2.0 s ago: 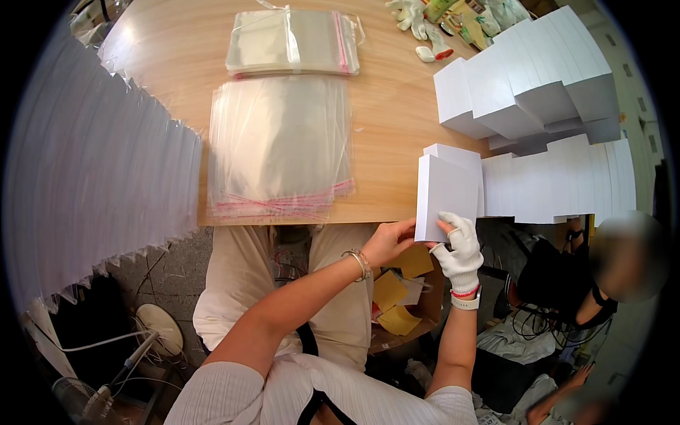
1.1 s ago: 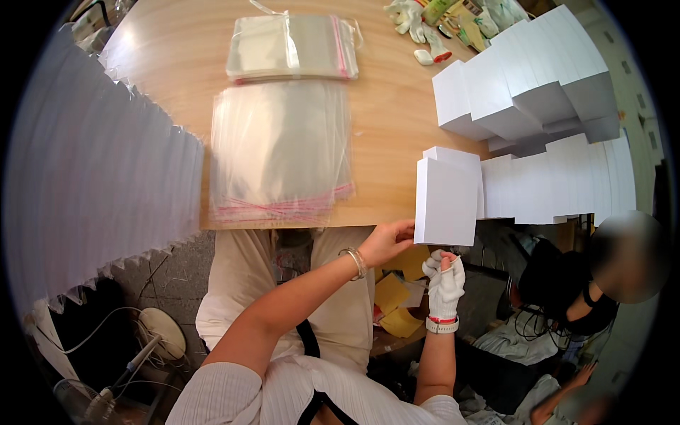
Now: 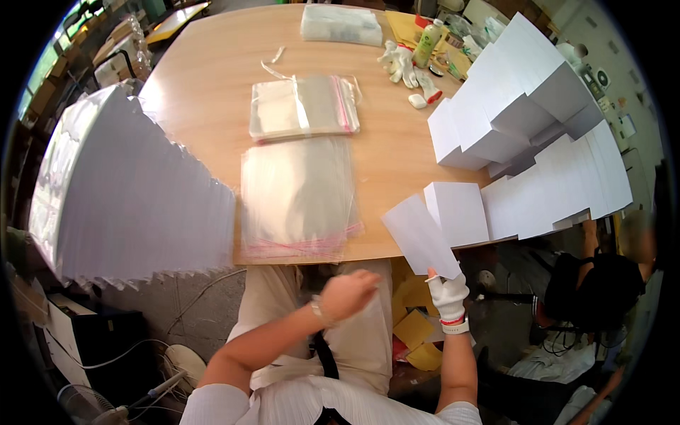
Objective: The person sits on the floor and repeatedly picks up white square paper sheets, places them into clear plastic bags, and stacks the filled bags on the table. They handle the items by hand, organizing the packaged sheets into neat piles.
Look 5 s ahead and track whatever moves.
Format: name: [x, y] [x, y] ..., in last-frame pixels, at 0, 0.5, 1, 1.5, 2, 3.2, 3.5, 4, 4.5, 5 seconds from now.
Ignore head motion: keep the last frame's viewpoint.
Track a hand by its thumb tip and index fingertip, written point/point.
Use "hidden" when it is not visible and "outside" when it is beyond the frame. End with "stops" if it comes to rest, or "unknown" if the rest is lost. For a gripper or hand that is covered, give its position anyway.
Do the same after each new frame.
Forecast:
bundle of white square sheets: [421, 236] [397, 258] [359, 251] [364, 241] [354, 276] [350, 259] [347, 223] [342, 221] [337, 224] [334, 224]
clear plastic bag: [299, 197] [294, 195] [297, 193] [295, 195] [303, 197] [351, 247] [348, 228] [340, 227] [336, 229] [332, 227]
left hand: [371, 291]/[376, 277] [291, 224]/[287, 220] [293, 217]/[285, 203] [312, 232]/[307, 228] [349, 283]/[349, 280] [344, 294]/[344, 291] [344, 289]/[346, 283] [318, 284]/[318, 282] [301, 289]/[316, 288] [291, 280]/[306, 273]
right hand: [431, 271]/[439, 258] [429, 282]/[428, 262] [390, 267]/[382, 263] [393, 257]/[389, 261] [382, 303]/[375, 299] [365, 303]/[358, 295] [363, 274]/[357, 258] [359, 303]/[352, 299] [316, 306]/[315, 299] [376, 272]/[380, 263]

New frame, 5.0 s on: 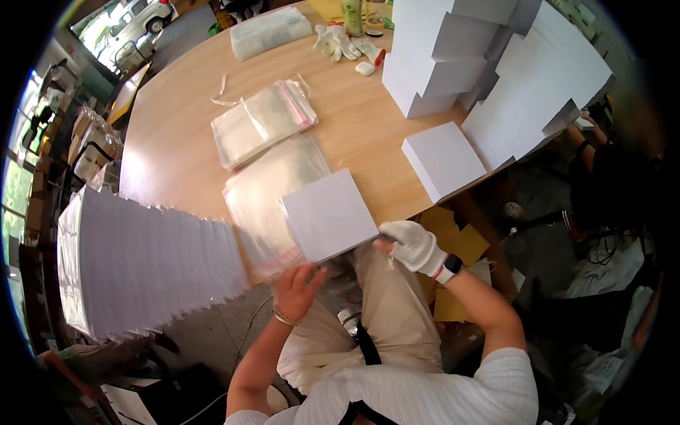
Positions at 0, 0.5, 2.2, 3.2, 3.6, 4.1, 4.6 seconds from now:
bundle of white square sheets: [330, 215] [336, 228] [62, 260] stops
bundle of white square sheets: [446, 159] [446, 159] [446, 159] [446, 160] [440, 184] [437, 189] [454, 192]
clear plastic bag: [329, 218] [335, 230] [62, 260] stops
left hand: [311, 281]/[321, 269] [315, 287]/[314, 282] [58, 302]/[46, 281] [435, 211]/[451, 204] [426, 212]/[439, 208] [424, 216]/[429, 211] [416, 241]/[420, 233]
right hand: [386, 245]/[388, 236] [399, 248]/[400, 248] [146, 253]/[134, 237] [465, 206]/[464, 191] [447, 231]/[445, 212] [450, 236]/[459, 223] [477, 210]/[468, 199]

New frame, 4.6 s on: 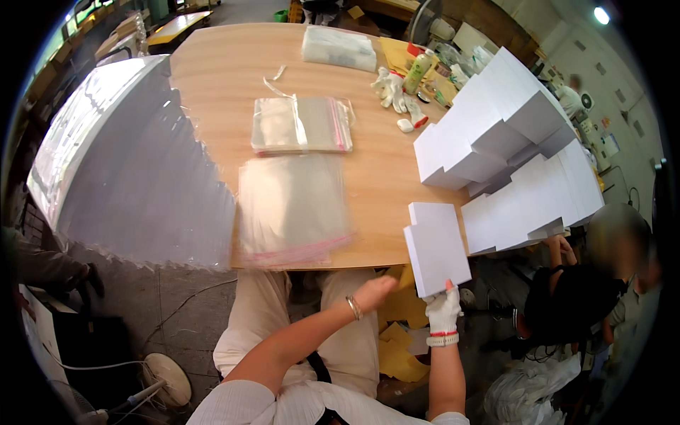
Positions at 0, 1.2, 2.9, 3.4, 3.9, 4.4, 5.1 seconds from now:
bundle of white square sheets: [438, 258] [351, 253] [349, 253] [346, 235] stops
clear plastic bag: [293, 209] [291, 198] [348, 256] [344, 241] stops
left hand: [389, 287]/[396, 282] [295, 226]/[292, 216] [338, 306]/[339, 302] [314, 292]/[318, 288] [301, 295]/[312, 297] [302, 288]/[309, 283] [308, 250]/[300, 243]
right hand: [452, 279]/[446, 268] [386, 266]/[375, 263] [354, 298]/[353, 287] [350, 306]/[347, 308] [441, 302]/[443, 297] [382, 285]/[382, 283] [378, 258]/[388, 258]

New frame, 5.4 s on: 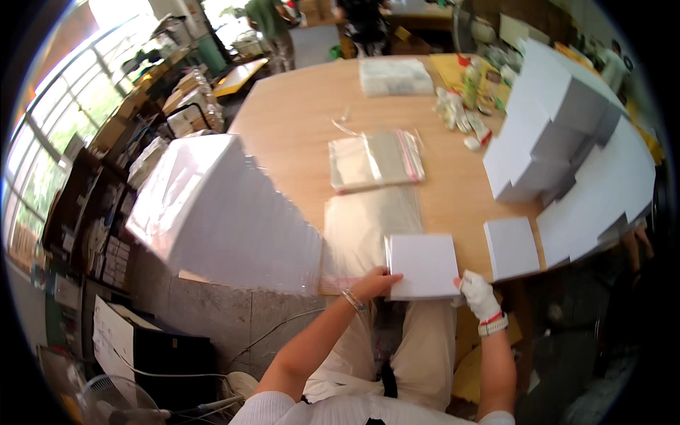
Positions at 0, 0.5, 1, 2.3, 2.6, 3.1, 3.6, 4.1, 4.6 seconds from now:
bundle of white square sheets: [424, 266] [267, 168] [177, 168] stops
bundle of white square sheets: [512, 248] [512, 248] [512, 248] [519, 258] [524, 265] [413, 297] [422, 279] [427, 278] [427, 290]
clear plastic bag: [422, 267] [267, 168] [177, 168] stops
clear plastic bag: hidden hidden [312, 275] [381, 234] [383, 235] [381, 234] [377, 229] [380, 228] [379, 234]
left hand: [398, 274]/[395, 278] [188, 241]/[187, 192] [118, 183]/[153, 165] [383, 273]/[382, 270] [380, 261]/[379, 259] [377, 259]/[375, 256] [374, 256]/[366, 259] [382, 268]/[381, 266] [393, 290]/[393, 283]
right hand: [457, 279]/[459, 289] [372, 249]/[370, 184] [265, 94]/[264, 84] [541, 280]/[534, 277] [537, 283]/[533, 279] [444, 300]/[439, 287] [452, 286]/[445, 283] [454, 293]/[453, 285] [442, 319]/[441, 313]

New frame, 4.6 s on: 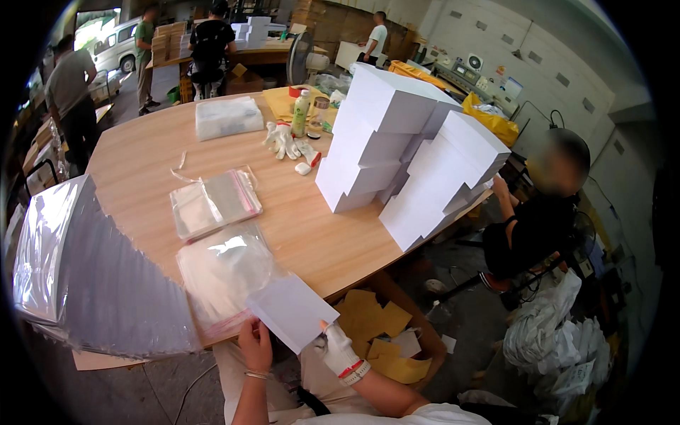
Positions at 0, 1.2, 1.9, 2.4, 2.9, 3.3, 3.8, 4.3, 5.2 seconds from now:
bundle of white square sheets: [293, 311] [279, 308] [272, 292] [270, 294] [271, 293] [271, 296] [271, 299] [269, 288] [69, 204]
clear plastic bag: [228, 276] [286, 310] [275, 299] [270, 300] [268, 297] [268, 300] [269, 301] [268, 288] [72, 202]
left hand: [262, 323]/[259, 316] [305, 351]/[305, 344] [281, 349]/[281, 345] [262, 356]/[278, 354] [257, 353]/[263, 344] [243, 337]/[246, 339] [241, 323]/[239, 330] [254, 312]/[241, 303] unknown
right hand: [320, 330]/[316, 325] [314, 334]/[311, 335] [314, 343]/[307, 344] [299, 358]/[296, 352] [319, 322]/[317, 315] [322, 310]/[320, 310] [310, 297]/[318, 300] [310, 299]/[305, 284] [92, 138]/[98, 139]

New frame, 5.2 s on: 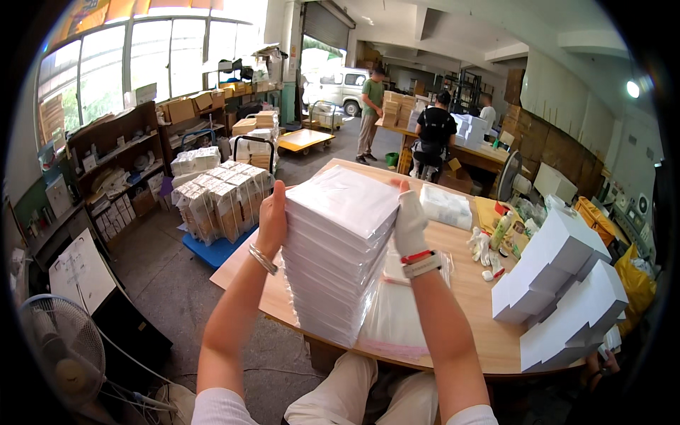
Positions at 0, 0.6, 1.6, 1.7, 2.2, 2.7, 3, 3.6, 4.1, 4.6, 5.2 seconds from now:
bundle of white square sheets: [342, 199] [332, 196] [308, 190] [314, 182] [336, 151] [332, 136] [338, 134] [377, 143] stops
clear plastic bag: [342, 199] [332, 196] [308, 190] [314, 182] [336, 151] [332, 136] [338, 134] [377, 143] stops
tall pile of bagged paper packs: [335, 255] [328, 254] [315, 240] [320, 237] [334, 209] [334, 189] [339, 183] [366, 192] stops
tall staggered stack of white paper: [544, 266] [544, 266] [544, 266] [544, 266] [544, 266] [544, 266] [544, 266] [543, 263] [546, 263] [547, 274] [546, 301]
left hand: [274, 181]/[295, 187] [263, 292]/[267, 285] [318, 302]/[330, 296] [322, 298]/[334, 294] [332, 266]/[337, 269] [331, 239]/[337, 244] [334, 233]/[339, 239] [485, 294]/[490, 285] [490, 297]/[497, 281] [475, 313]/[481, 298] [464, 339]/[469, 322]
right hand: [407, 183]/[400, 183] [406, 279]/[399, 274] [423, 343]/[427, 328] [448, 349]/[453, 336] [472, 360]/[479, 351] [481, 351]/[484, 347] [509, 335]/[517, 334] [518, 324]/[523, 322] [516, 321]/[523, 321] [509, 335]/[514, 334] [495, 365]/[505, 363]

